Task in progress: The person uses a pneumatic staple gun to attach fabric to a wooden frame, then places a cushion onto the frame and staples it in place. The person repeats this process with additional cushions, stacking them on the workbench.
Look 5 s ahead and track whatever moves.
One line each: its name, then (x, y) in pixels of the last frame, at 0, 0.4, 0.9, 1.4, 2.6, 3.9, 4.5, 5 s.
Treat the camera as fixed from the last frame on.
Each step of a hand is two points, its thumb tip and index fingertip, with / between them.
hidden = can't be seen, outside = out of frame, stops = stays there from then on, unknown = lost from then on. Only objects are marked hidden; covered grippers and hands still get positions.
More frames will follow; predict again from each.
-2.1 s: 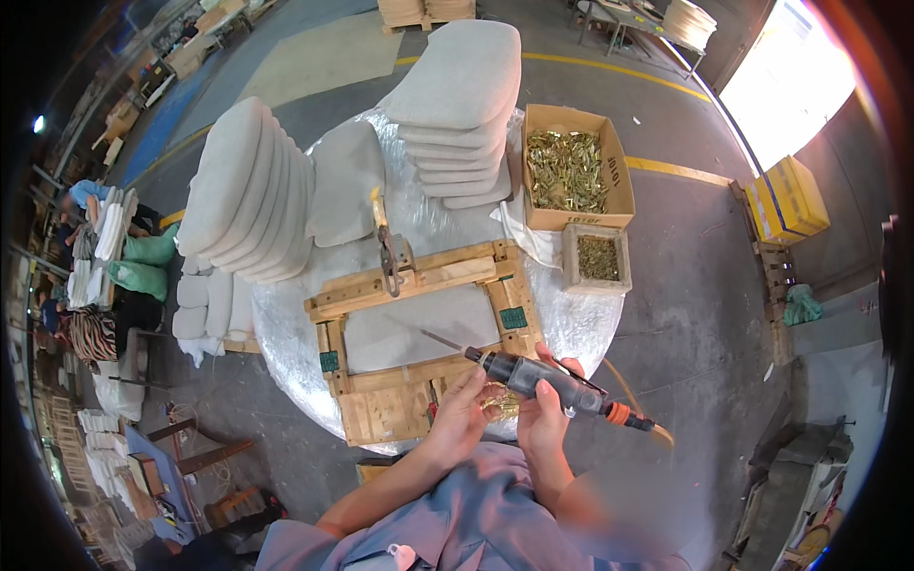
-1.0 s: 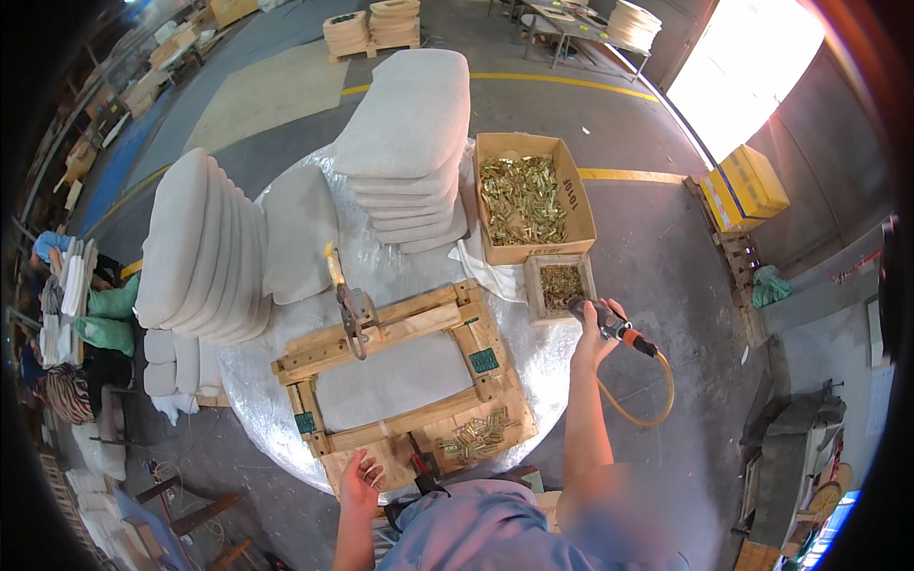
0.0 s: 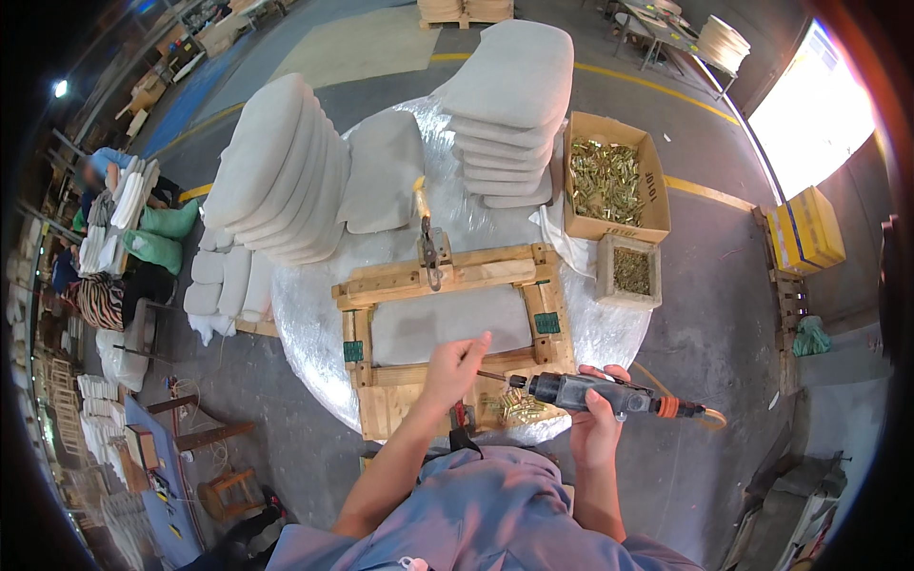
grey pneumatic screwdriver: (597, 394) (599, 401) (581, 416) (505, 408) (525, 419) (612, 328) (590, 305) (568, 280)
left hand: (477, 336)/(480, 359) (390, 335)/(441, 328) (377, 399)/(384, 405) (350, 438)/(350, 424) (423, 406)/(436, 412) (517, 321)/(521, 307) stops
right hand: (589, 395)/(609, 366) (591, 402)/(612, 373) (563, 416)/(590, 386) (477, 419)/(488, 390) (489, 429)/(506, 399) (581, 323)/(609, 300) (558, 301)/(581, 278) (538, 285)/(554, 260)

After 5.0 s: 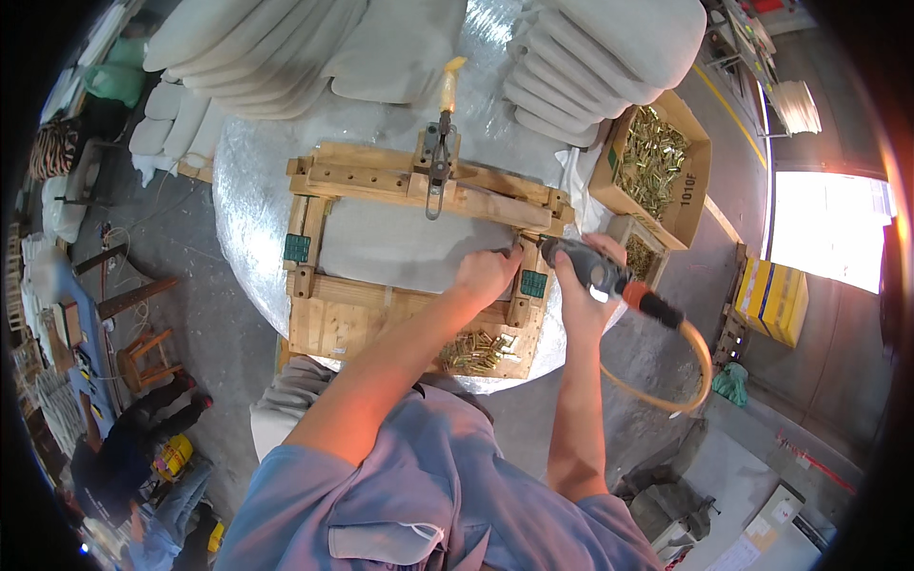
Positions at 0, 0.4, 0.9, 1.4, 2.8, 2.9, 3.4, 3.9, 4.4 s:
grey pneumatic screwdriver: (596, 270) (599, 257) (531, 391) (529, 390) (613, 348) (632, 327) (598, 274) (600, 274) (586, 258)
left hand: (503, 268)/(514, 247) (454, 286)/(470, 284) (335, 303)/(371, 284) (356, 311)/(384, 288) (379, 321)/(391, 322) (371, 322)/(384, 322) (361, 306)/(367, 303) (366, 301)/(367, 304) (374, 298)/(377, 299)
right hand: (559, 257)/(589, 239) (561, 248)/(587, 229) (501, 391)/(539, 353) (501, 394)/(540, 357) (582, 331)/(621, 315) (595, 304)/(634, 294) (561, 260)/(590, 245) (569, 259)/(597, 246) (552, 250)/(576, 234)

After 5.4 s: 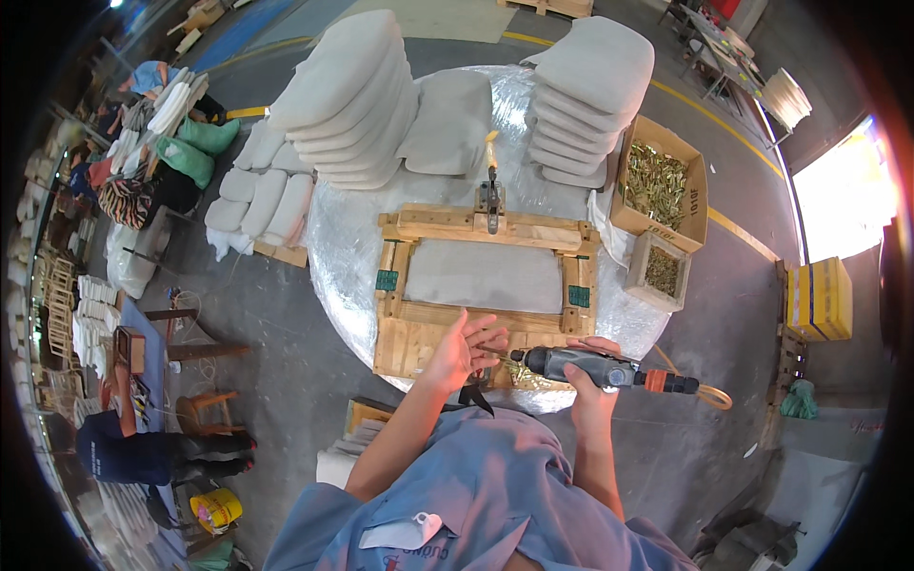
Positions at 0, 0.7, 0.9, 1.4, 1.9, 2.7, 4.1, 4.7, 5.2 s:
grey pneumatic screwdriver: (594, 368) (596, 360) (593, 358) (592, 355) (588, 344) (555, 257) (431, 234) (429, 211) (474, 241)
left hand: (463, 310)/(495, 317) (476, 334)/(485, 336) (475, 333)/(482, 330) (470, 328)/(471, 323) (463, 330)/(467, 325) (393, 257)/(381, 258) (419, 258)/(390, 255) (419, 258)/(392, 256) (401, 258)/(387, 259)
right hand: (567, 367)/(592, 338) (565, 361)/(589, 331) (563, 359)/(588, 330) (563, 354)/(589, 328) (562, 343)/(583, 319) (519, 262)/(543, 226) (411, 243)/(413, 216) (406, 230)/(407, 203) (447, 253)/(457, 222)

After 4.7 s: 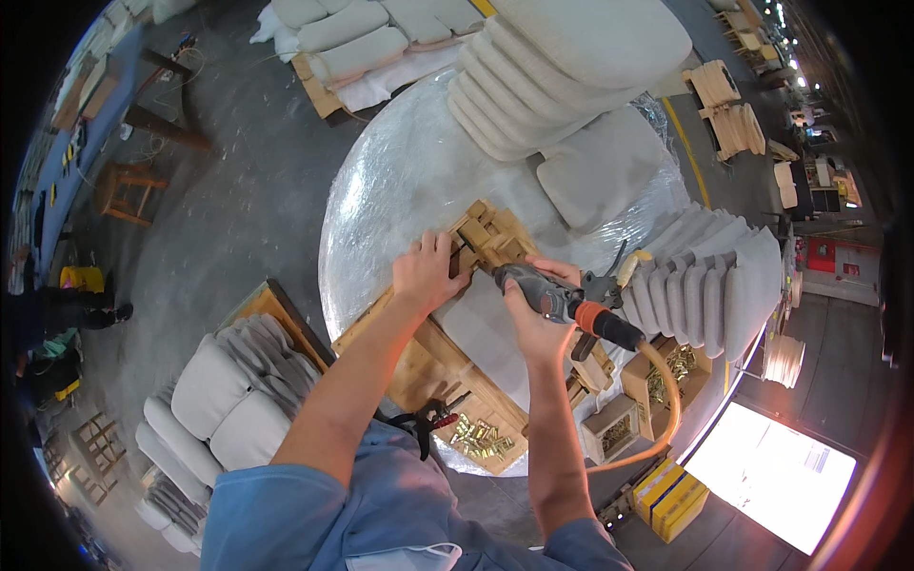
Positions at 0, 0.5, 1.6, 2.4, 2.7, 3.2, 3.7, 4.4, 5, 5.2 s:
grey pneumatic screwdriver: (551, 297) (560, 367) (553, 507) (555, 498) (586, 505) (577, 347) (557, 316) (551, 324) (561, 285) (558, 274)
left hand: (467, 275)/(442, 245) (452, 260)/(433, 239) (459, 318)/(474, 327) (449, 300)/(449, 291) (440, 255)/(406, 222) (445, 259)/(425, 257) stops
right hand: (510, 284)/(538, 260) (525, 348)/(562, 332) (530, 491)/(570, 483) (539, 483)/(574, 477) (556, 484)/(595, 473) (531, 321)/(570, 304) (514, 294)/(547, 275) (510, 297)/(546, 277) (513, 270)/(545, 247) (508, 266)/(534, 242)

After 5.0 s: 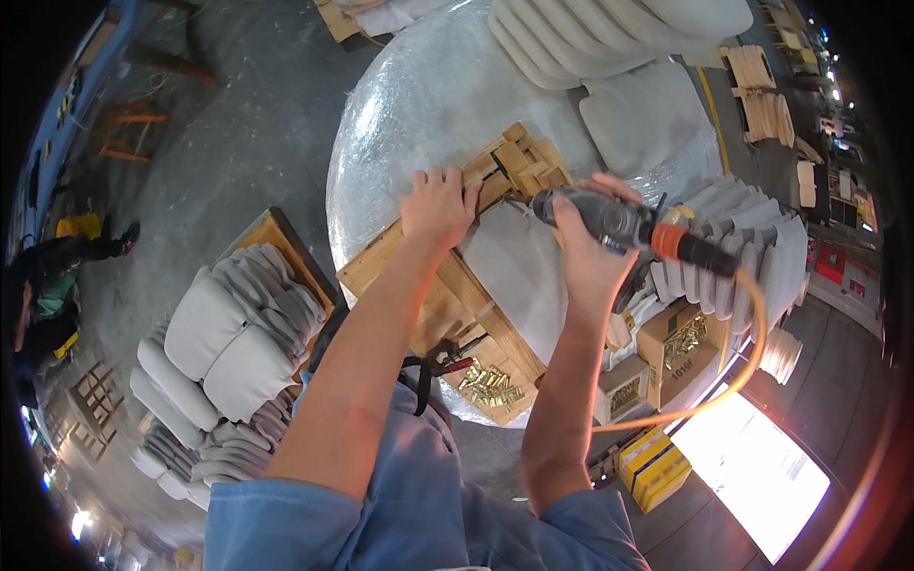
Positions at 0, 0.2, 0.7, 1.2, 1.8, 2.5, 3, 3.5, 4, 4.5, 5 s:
grey pneumatic screwdriver: (614, 224) (616, 214) (625, 240) (608, 236) (619, 204) (601, 201) (636, 350) (581, 440) (600, 472) (617, 453) (593, 377)
left hand: (476, 185)/(453, 182) (476, 185)/(452, 181) (476, 183)/(452, 181) (477, 183)/(453, 181) (486, 180)/(462, 171) (483, 183)/(461, 173) (477, 183)/(451, 182) (470, 177)/(444, 173) stops
right hand: (560, 200)/(599, 180) (555, 195)/(586, 172) (569, 209)/(603, 190) (553, 215)/(579, 186) (586, 176)/(610, 157) (557, 177)/(586, 147) (588, 308)/(628, 290) (572, 423)/(592, 415) (589, 444)/(610, 448) (621, 435)/(624, 439) (593, 384)/(592, 365)

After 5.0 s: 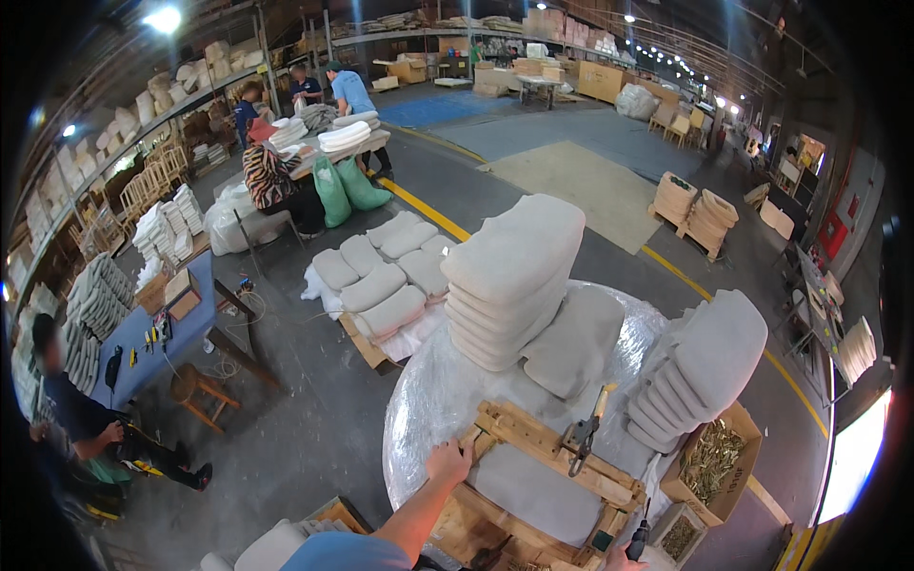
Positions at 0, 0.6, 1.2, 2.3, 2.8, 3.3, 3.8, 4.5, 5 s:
grey pneumatic screwdriver: (638, 542) (652, 547) (620, 553) stops
red-handled toggle clamp: (493, 555) (493, 555) (493, 555) (493, 555) (511, 548) (487, 553) (486, 564) stops
long wooden bar: (563, 455) (563, 455) (563, 455) (563, 455) (563, 455) (563, 455) (563, 455) (569, 457) (490, 489)
left hand: (472, 444)/(456, 444) (482, 441)/(466, 444) (473, 444)/(457, 446) (476, 445)/(462, 447) (483, 453)/(467, 451) (478, 449)/(462, 447) (477, 449)/(462, 448) (532, 460)/(545, 438) (418, 480)/(421, 462)
right hand: (649, 550)/(642, 537) (640, 550)/(635, 541) (612, 390)/(614, 385) (642, 368)/(625, 384) (552, 537)/(542, 538) (519, 542)/(508, 545) outside outside outside

